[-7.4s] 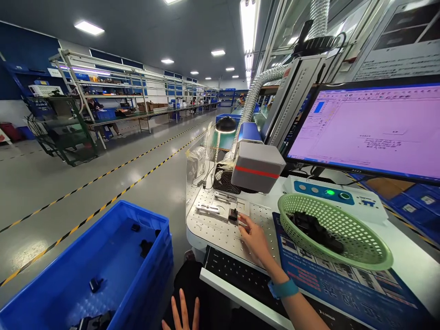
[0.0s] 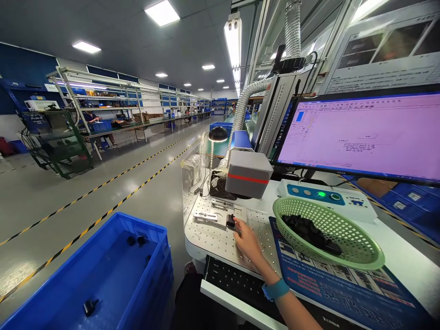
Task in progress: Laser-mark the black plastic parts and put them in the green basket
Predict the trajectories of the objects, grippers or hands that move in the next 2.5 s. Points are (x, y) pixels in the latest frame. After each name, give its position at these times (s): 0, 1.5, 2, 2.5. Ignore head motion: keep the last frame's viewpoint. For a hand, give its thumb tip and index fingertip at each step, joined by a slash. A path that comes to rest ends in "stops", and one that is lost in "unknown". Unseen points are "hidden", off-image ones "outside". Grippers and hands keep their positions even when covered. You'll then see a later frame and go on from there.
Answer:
black plastic part: (230, 221) (231, 222) (231, 222) (266, 211)
right hand: (238, 234)/(234, 219) outside (241, 243)/(238, 235) (265, 215)/(269, 204)

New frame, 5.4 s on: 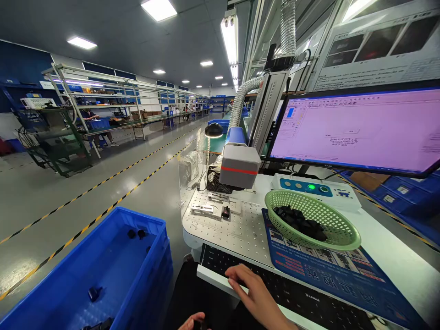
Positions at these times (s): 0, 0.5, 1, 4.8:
black plastic part: (225, 212) (226, 212) (288, 215) hidden
black plastic part: hidden hidden (206, 300) (251, 204)
right hand: (231, 277)/(229, 279) (229, 216)/(231, 207) (280, 214)/(290, 207) (251, 209)/(258, 202)

